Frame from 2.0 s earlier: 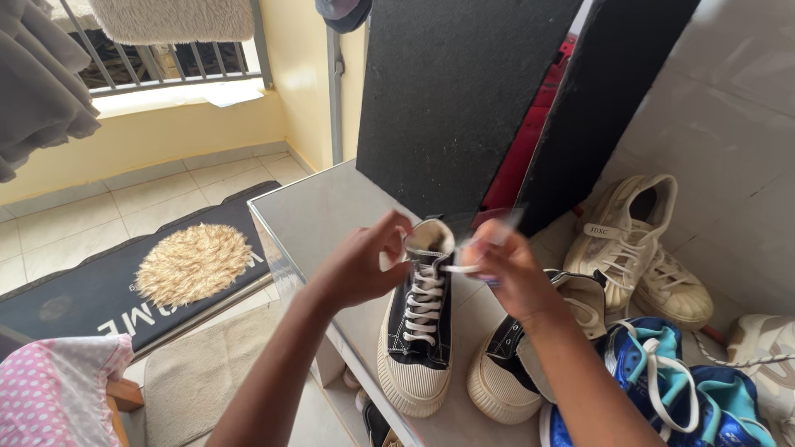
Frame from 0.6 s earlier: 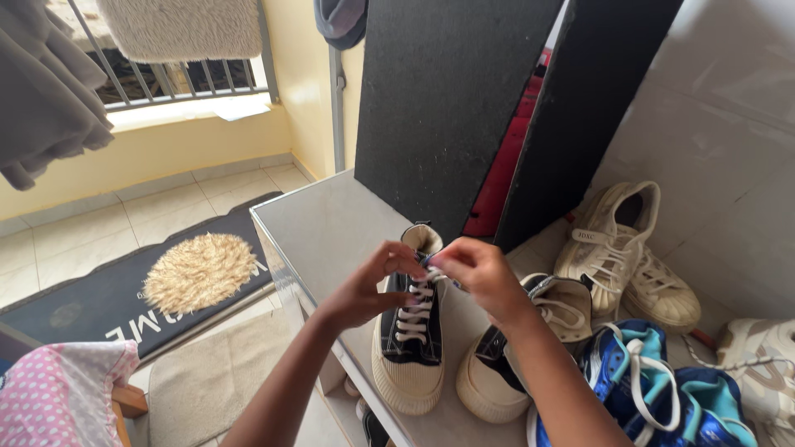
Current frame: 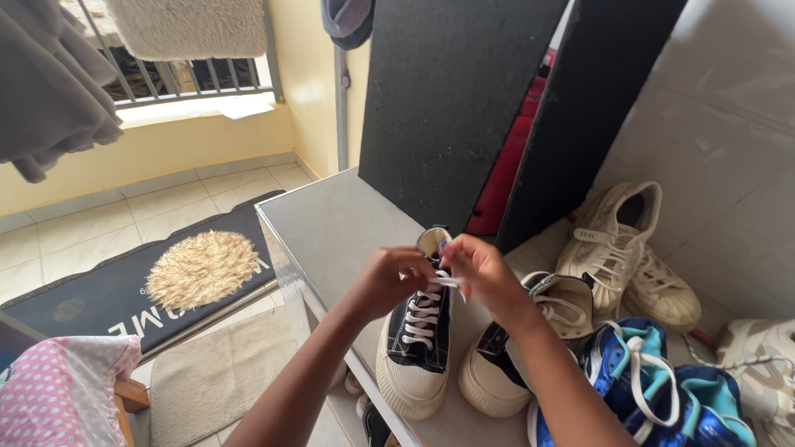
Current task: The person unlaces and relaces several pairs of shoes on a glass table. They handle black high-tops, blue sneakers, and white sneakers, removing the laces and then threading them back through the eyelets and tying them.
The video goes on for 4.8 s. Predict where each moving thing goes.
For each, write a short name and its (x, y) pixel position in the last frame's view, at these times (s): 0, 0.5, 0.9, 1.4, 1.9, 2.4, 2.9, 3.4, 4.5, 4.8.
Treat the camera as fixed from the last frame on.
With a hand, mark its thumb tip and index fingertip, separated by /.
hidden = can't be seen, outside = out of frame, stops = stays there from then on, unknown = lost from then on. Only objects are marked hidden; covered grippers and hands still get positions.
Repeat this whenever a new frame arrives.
black high-top sneaker: (417, 333) (414, 335) (414, 335) (417, 340) (411, 336) (409, 338) (407, 333) (407, 329) (400, 331) (413, 325)
white shoelace: (424, 307) (417, 307) (416, 311) (420, 317) (408, 318) (410, 318) (405, 316) (408, 310) (408, 313) (420, 311)
left hand: (431, 280)/(435, 275) (437, 269)/(431, 212) (432, 229)/(435, 225) (418, 322)/(437, 262) (383, 295)/(399, 268) (386, 297)/(390, 298) (388, 282)/(388, 278) (390, 279)/(385, 273) (380, 279)/(379, 274) (411, 271)/(410, 262)
right hand: (450, 251)/(443, 261) (453, 239)/(455, 250) (412, 283)/(428, 276) (493, 219)/(491, 206) (419, 298)/(401, 274) (422, 307)/(413, 289) (412, 300)/(422, 286) (436, 303)/(444, 285) (489, 249)/(495, 255) (451, 276)/(459, 242)

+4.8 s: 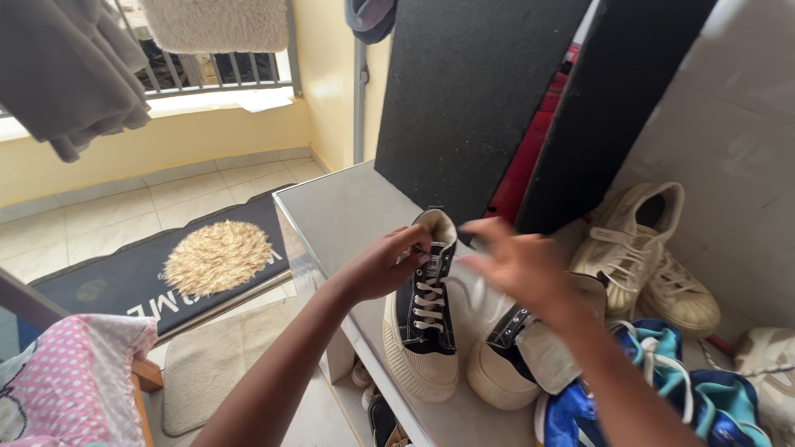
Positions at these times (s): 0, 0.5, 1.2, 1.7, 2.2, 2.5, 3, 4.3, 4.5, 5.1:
black high-top sneaker: (425, 313) (423, 310) (425, 312) (429, 314) (430, 329) (429, 317) (430, 326) (422, 322) stops
white shoelace: (432, 300) (428, 295) (433, 304) (431, 307) (486, 265) (446, 263) (486, 266) (426, 313) (431, 308) (426, 302)
left hand: (425, 260)/(425, 251) (405, 280)/(408, 264) (419, 309)/(428, 289) (447, 277)/(438, 257) (489, 264)/(497, 240) (458, 288)/(451, 251) (476, 248)/(476, 242) (426, 310)/(424, 267) (424, 295)/(423, 293) (432, 301)/(425, 282)
right hand: (464, 267)/(474, 235) (450, 278)/(463, 274) (458, 318)/(468, 321) (434, 273)/(429, 266) (446, 275)/(445, 266) (475, 255)/(474, 265) (450, 267)/(452, 268) (432, 282)/(433, 289) (448, 283)/(455, 282) (426, 282)/(433, 289)

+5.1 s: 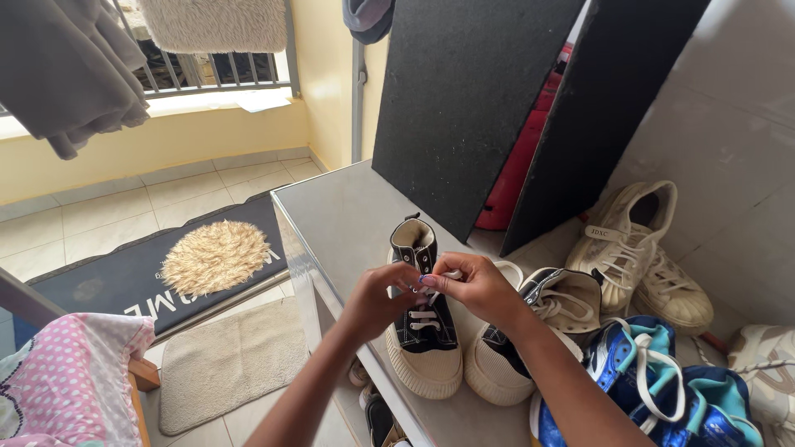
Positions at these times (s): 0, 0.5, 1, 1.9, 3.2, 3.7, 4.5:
white shoelace: (425, 302) (462, 261) (452, 296) (426, 326) (401, 321) (411, 327) (421, 318)
left hand: (431, 300)/(424, 281) (468, 265)/(462, 222) (443, 252)/(450, 258) (419, 326)/(422, 310) (402, 320)/(405, 309) (403, 316)/(411, 306) (402, 309)/(406, 301)
right hand: (425, 281)/(432, 289) (427, 259)/(438, 247) (471, 257)/(475, 236) (432, 332)/(430, 297) (399, 321)/(413, 317) (411, 320)/(429, 300) (429, 298)/(441, 302)

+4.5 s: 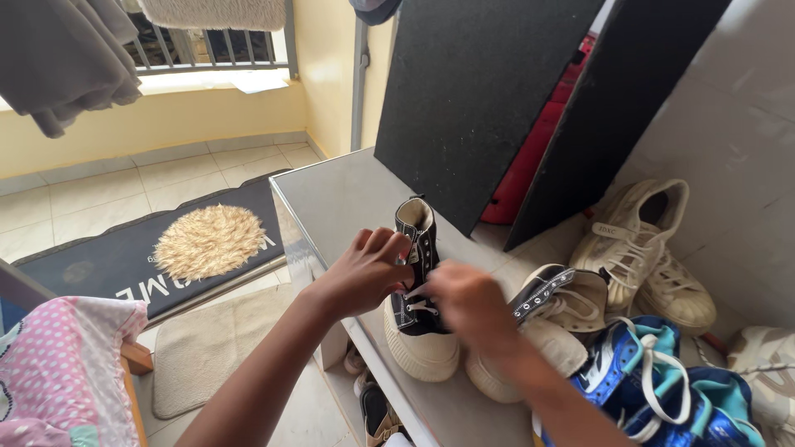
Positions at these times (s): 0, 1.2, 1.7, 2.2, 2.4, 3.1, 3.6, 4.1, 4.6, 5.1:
black high-top sneaker: (419, 298) (408, 290) (411, 292) (405, 289) (412, 294) (414, 290) (414, 288) (413, 291) (419, 279) (412, 279)
white shoelace: (421, 304) (477, 285) (419, 298) (478, 265) (460, 282) (468, 282) (452, 270) (447, 273) (449, 314) (565, 207)
left hand: (402, 294)/(406, 286) (399, 292)/(402, 283) (395, 290)/(398, 283) (395, 290)/(402, 279) (397, 292)/(401, 284) (397, 290)/(400, 284) (394, 290)/(397, 283) (396, 287)/(397, 281) (450, 338)/(465, 262) (497, 289)/(489, 309)
right hand: (430, 283)/(442, 288) (396, 322)/(414, 308) (439, 300)/(447, 304) (414, 294)/(419, 292) (507, 252)/(508, 261) (517, 241)/(529, 240) (504, 235)/(505, 237) (475, 271)/(457, 261) (452, 341)/(466, 332) (660, 106)/(600, 123)

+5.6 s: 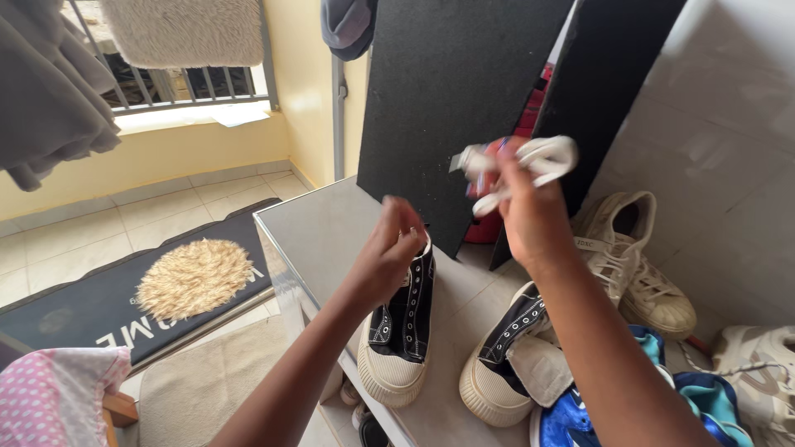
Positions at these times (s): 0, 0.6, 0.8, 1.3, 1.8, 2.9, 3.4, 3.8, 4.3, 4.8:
black high-top sneaker: (399, 317) (393, 314) (391, 312) (392, 299) (339, 235) (368, 203) (368, 203) (368, 203) (305, 195) (347, 217)
black high-top sneaker: (515, 356) (515, 356) (515, 356) (515, 356) (503, 335) (383, 213) (387, 232) (387, 232) (345, 225) (375, 240)
white shoelace: (528, 164) (422, 220) (405, 252) (380, 227) (355, 204) hidden hidden hidden hidden hidden
blue sneaker: (602, 397) (602, 397) (602, 397) (602, 397) (602, 397) (602, 397) (587, 410) (438, 322) (379, 314) (379, 314)
blue sneaker: (702, 410) (702, 410) (702, 410) (702, 410) (702, 410) (702, 410) (671, 443) (511, 323) (456, 289) (473, 313)
left hand: (419, 244)/(420, 222) (409, 283)/(411, 269) (422, 288)/(423, 270) (382, 287)/(372, 259) (316, 225)/(320, 222) (354, 242)/(323, 222) (597, 398)/(580, 334) (434, 310)/(420, 267) (349, 253)/(310, 218) (467, 272)/(459, 245)
right hand: (499, 159)/(489, 158) (411, 225)/(408, 233) (411, 280)/(410, 273) (410, 275)/(406, 278) (480, 345)/(501, 297) (379, 274)/(390, 234) (642, 411)/(678, 388) (473, 308)/(492, 277) (426, 275)/(442, 248) (560, 298)/(591, 276)

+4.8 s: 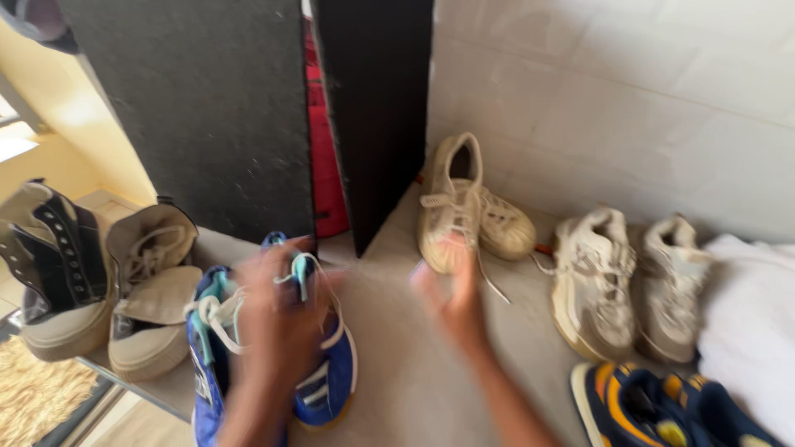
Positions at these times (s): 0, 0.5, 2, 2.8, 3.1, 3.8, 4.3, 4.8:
white shell-toe sneaker: (452, 202) (458, 231) (433, 436) (432, 446) (413, 416) (424, 439) (418, 431) (410, 421)
white shell-toe sneaker: (503, 225) (496, 248) outside stops
cream shoelace: (455, 219) (459, 242) (437, 401) (463, 380) (407, 416) (427, 435) (458, 386) (465, 368)
left hand: (316, 290)/(298, 262) (466, 269)/(422, 232) (418, 392)/(421, 373) (420, 353)/(429, 342) (383, 390)/(395, 375) (458, 340)/(448, 327) (429, 332)/(410, 346) (409, 418)/(413, 407)
right hand: (422, 277)/(445, 241) (483, 286)/(502, 248) (445, 379)/(446, 377) (490, 311)/(490, 298) (404, 382)/(412, 373) (414, 359)/(421, 351) (467, 343)/(474, 317) (481, 363)/(490, 354)

